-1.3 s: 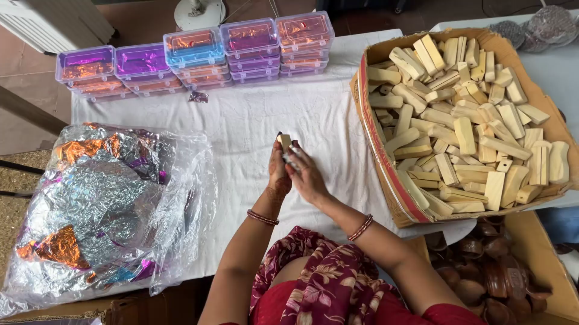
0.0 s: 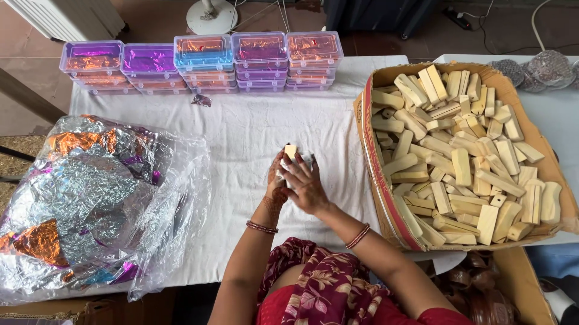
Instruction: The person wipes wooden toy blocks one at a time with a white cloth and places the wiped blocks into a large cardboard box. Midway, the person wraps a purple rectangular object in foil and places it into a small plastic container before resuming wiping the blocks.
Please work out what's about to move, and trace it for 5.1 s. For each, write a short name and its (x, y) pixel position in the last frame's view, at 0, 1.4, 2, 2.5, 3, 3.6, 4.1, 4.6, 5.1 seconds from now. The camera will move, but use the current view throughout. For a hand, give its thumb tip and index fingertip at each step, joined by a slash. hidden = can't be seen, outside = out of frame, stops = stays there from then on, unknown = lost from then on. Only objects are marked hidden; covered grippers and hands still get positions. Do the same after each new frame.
white cloth: (303, 161) (290, 169) (303, 173) (294, 166) (290, 191) (310, 165) (292, 155) (296, 162) (297, 139)
pale wooden block: (289, 155) hidden (298, 160) (297, 153) (275, 162) (280, 169) (285, 172) (289, 164) (289, 163)
pale wooden block: hidden hidden hidden hidden (284, 198) (292, 171) (295, 170) (297, 169) (299, 168)
left hand: (283, 159)/(290, 153) (284, 164)/(295, 160) (292, 167)/(296, 159) (282, 161)/(294, 158) (263, 156)/(277, 161) (270, 162)/(279, 157) (278, 162)/(287, 155) (284, 163)/(291, 154) (279, 159)/(289, 151)
right hand: (286, 176)/(282, 166) (284, 187)/(283, 165) (299, 182)/(307, 165) (287, 169)/(283, 158) (278, 212)/(292, 178) (306, 152)/(310, 145) (290, 146)/(304, 127) (299, 152)/(294, 140) (295, 135)/(298, 124)

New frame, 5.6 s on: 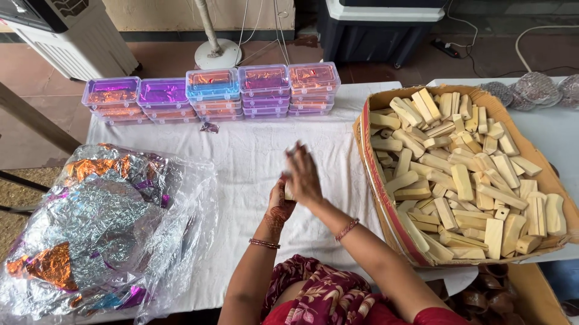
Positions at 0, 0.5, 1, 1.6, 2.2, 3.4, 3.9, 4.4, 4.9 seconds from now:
white cloth: (292, 158) (292, 170) (296, 159) (278, 181) (287, 177) (300, 186) (294, 180) (307, 170) (310, 167)
pale wooden block: (289, 190) (290, 188) (291, 186) (282, 191) hidden (282, 171) (289, 173) (295, 182) (297, 183)
left hand: (280, 178)/(289, 169) (284, 176)/(294, 170) (285, 176)/(294, 167) (274, 175)/(287, 169) (268, 172)/(290, 167) (278, 175)/(273, 162) (284, 178)/(293, 170) (288, 178)/(294, 171) (290, 176)/(297, 167)
right hand: (286, 167)/(292, 144) (287, 175)/(290, 160) (291, 165)/(295, 156) (290, 170)/(284, 162) (274, 191)/(275, 171) (298, 179)/(296, 170) (290, 166)/(299, 149) (307, 155)/(303, 151) (303, 147)/(313, 140)

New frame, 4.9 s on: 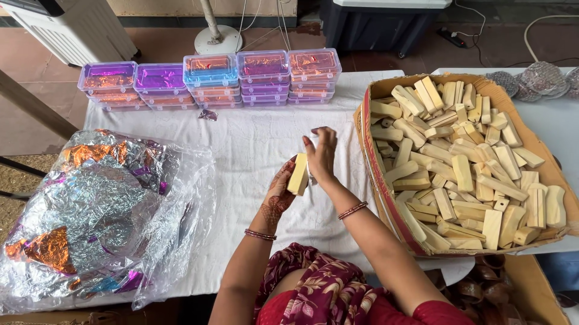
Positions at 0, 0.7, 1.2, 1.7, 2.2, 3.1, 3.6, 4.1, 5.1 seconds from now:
white cloth: (311, 158) (298, 165) (298, 169) (305, 173) (300, 155) (311, 176) (298, 181) (287, 187) (288, 193)
pale wooden block: (298, 174) (292, 183) (293, 161) (286, 169) (289, 174) (293, 178) (292, 192) hidden hidden
left hand: (290, 167)/(298, 158) (292, 167)/(295, 160) (287, 167)/(290, 158) (286, 166)/(279, 164) (284, 169)/(290, 159) (291, 172)/(295, 167) (286, 185)/(293, 181) (280, 185)/(288, 187) (282, 185)/(294, 187)
right hand: (304, 137)/(314, 131) (301, 152)/(299, 152) (299, 168)/(308, 157) (295, 166)/(296, 167) (303, 157)/(300, 137) (309, 155)/(309, 160) (298, 175)/(297, 163) (277, 203)/(283, 179) (281, 194)/(281, 174)

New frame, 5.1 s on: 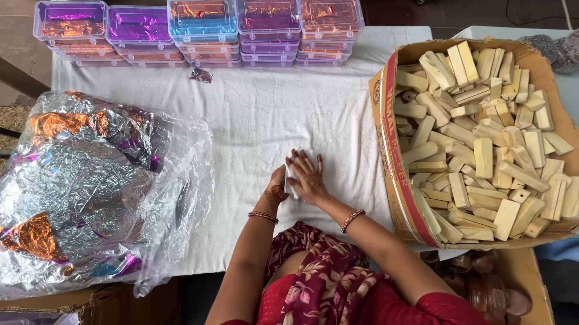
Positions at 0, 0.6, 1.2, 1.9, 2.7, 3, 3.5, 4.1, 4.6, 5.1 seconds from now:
white cloth: (292, 177) (290, 160) (295, 158) (324, 120) (296, 171) (309, 135) (308, 135) (314, 132) (307, 137) (308, 141)
pale wooden block: hidden hidden (297, 136) (305, 159) (311, 146) (300, 164) stops
pale wooden block: hidden hidden hidden (317, 164) (314, 167) (313, 168) (312, 168) (312, 167) (309, 172) (308, 171)
left hand: (283, 162)/(295, 163) (286, 151)/(299, 149) (278, 150)/(295, 139) (293, 156)/(308, 148) (284, 153)/(300, 146) (293, 157)/(302, 147) (293, 153)/(302, 145) (294, 152)/(305, 145) (291, 151)/(299, 144) (281, 146)/(304, 151)
right hand: (284, 178)/(285, 156) (288, 157)/(290, 139) (282, 182)/(283, 148) (325, 117)/(323, 109) (288, 166)/(292, 141) (310, 123)/(313, 116) (302, 129)/(308, 125) (310, 128)/(311, 126) (302, 132)/(307, 131) (299, 138)/(308, 136)

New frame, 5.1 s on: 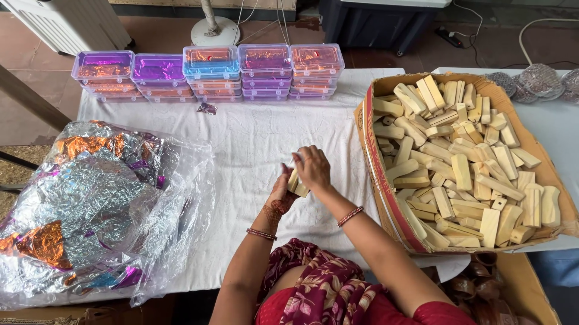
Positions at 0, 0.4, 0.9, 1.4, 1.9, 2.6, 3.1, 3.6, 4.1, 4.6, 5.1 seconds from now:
white cloth: (300, 158) (297, 185) (291, 174) (291, 169) (291, 194) (292, 165) (285, 183) (291, 181) (295, 157) (295, 161) (291, 176)
pale wooden block: (294, 181) (282, 164) (287, 174) (292, 183) (292, 183) (291, 184) (285, 176) (278, 168) (285, 155) (279, 159) (273, 163)
pale wooden block: (302, 189) (294, 163) hidden hidden hidden hidden hidden hidden hidden hidden hidden
left hand: (277, 164)/(299, 171) (287, 171)/(280, 159) (279, 168)/(288, 159) (284, 167)/(296, 165) (277, 163)/(278, 159) (283, 170)/(293, 166) (281, 169)/(292, 162) (273, 161)/(277, 161) (276, 165)/(289, 160) (279, 166)/(291, 160) (280, 163)/(274, 163)
right hand: (292, 155)/(300, 154) (301, 172)/(295, 176) (290, 171)/(290, 160) (288, 156)/(292, 141) (278, 179)/(278, 163) (285, 157)/(294, 154) (278, 178)/(289, 156) (283, 181)/(282, 173) (276, 180)/(277, 159) (274, 177)/(281, 160) (284, 177)/(284, 169)

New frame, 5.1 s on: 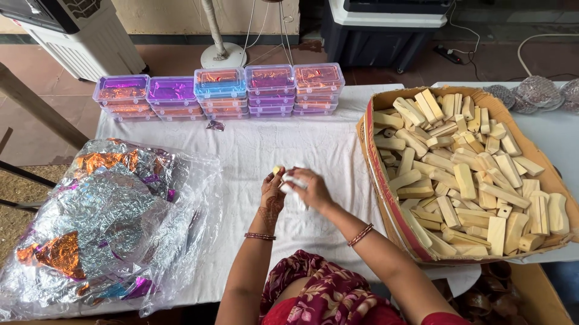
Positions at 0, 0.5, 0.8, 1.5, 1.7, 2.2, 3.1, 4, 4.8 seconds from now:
white cloth: (294, 182) (288, 170) (308, 162) (289, 174) (298, 168) (303, 158) (300, 156) (288, 161) (319, 170)
pale wooden block: (277, 172) (289, 177) (297, 180) (296, 188) (296, 190) (297, 185) (294, 182) hidden (288, 174)
left hand: (283, 172)/(278, 172) (286, 171)/(297, 171) (290, 176)/(298, 168) (280, 175)/(291, 170) (287, 179)/(296, 177) (289, 170)/(299, 173) (289, 169)/(302, 173) (280, 173)/(287, 166) (274, 173)/(286, 164)
right hand: (287, 183)/(287, 176) (275, 187)/(278, 169) (309, 160)/(308, 165) (282, 178)/(283, 165) (304, 163)/(301, 163) (303, 155)/(302, 156) (304, 148)/(301, 139) (288, 171)/(289, 158) (303, 179)/(301, 176)

